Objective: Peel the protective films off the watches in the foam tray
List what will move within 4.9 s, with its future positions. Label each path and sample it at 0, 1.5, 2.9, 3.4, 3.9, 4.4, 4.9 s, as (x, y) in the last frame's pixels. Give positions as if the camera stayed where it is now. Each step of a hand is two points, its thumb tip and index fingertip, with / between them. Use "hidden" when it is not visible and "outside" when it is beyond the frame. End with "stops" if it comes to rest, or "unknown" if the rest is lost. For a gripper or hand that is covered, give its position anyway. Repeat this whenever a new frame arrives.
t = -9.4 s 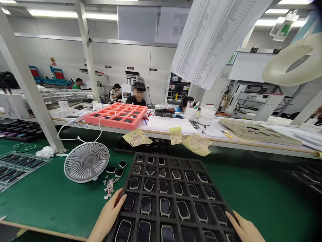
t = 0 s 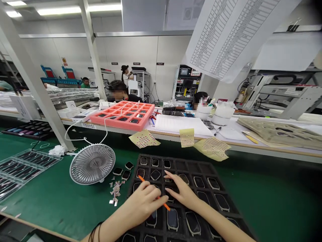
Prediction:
orange pry stick: (154, 193) (176, 177) (165, 125) stops
left hand: (157, 197)/(166, 197) (176, 196)/(183, 196) (146, 161)/(146, 159) (143, 164)/(148, 163) stops
right hand: (168, 190)/(165, 172) (172, 185)/(171, 166) (172, 174)/(167, 168) (163, 164)/(165, 157) (163, 164)/(165, 155) stops

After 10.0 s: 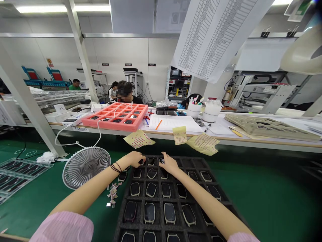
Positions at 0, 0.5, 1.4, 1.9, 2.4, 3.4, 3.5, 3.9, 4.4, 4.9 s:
left hand: (139, 165)/(144, 162) (139, 165)/(144, 163) (140, 165)/(143, 162) (140, 165)/(143, 163) (140, 165)/(143, 163) (137, 172)/(140, 169) (135, 178)/(138, 174) stops
right hand: (160, 163)/(161, 154) (161, 163)/(162, 153) (146, 163)/(144, 157) (147, 164)/(145, 158) (147, 164)/(145, 158) (149, 161)/(149, 154) (149, 161)/(149, 152) stops

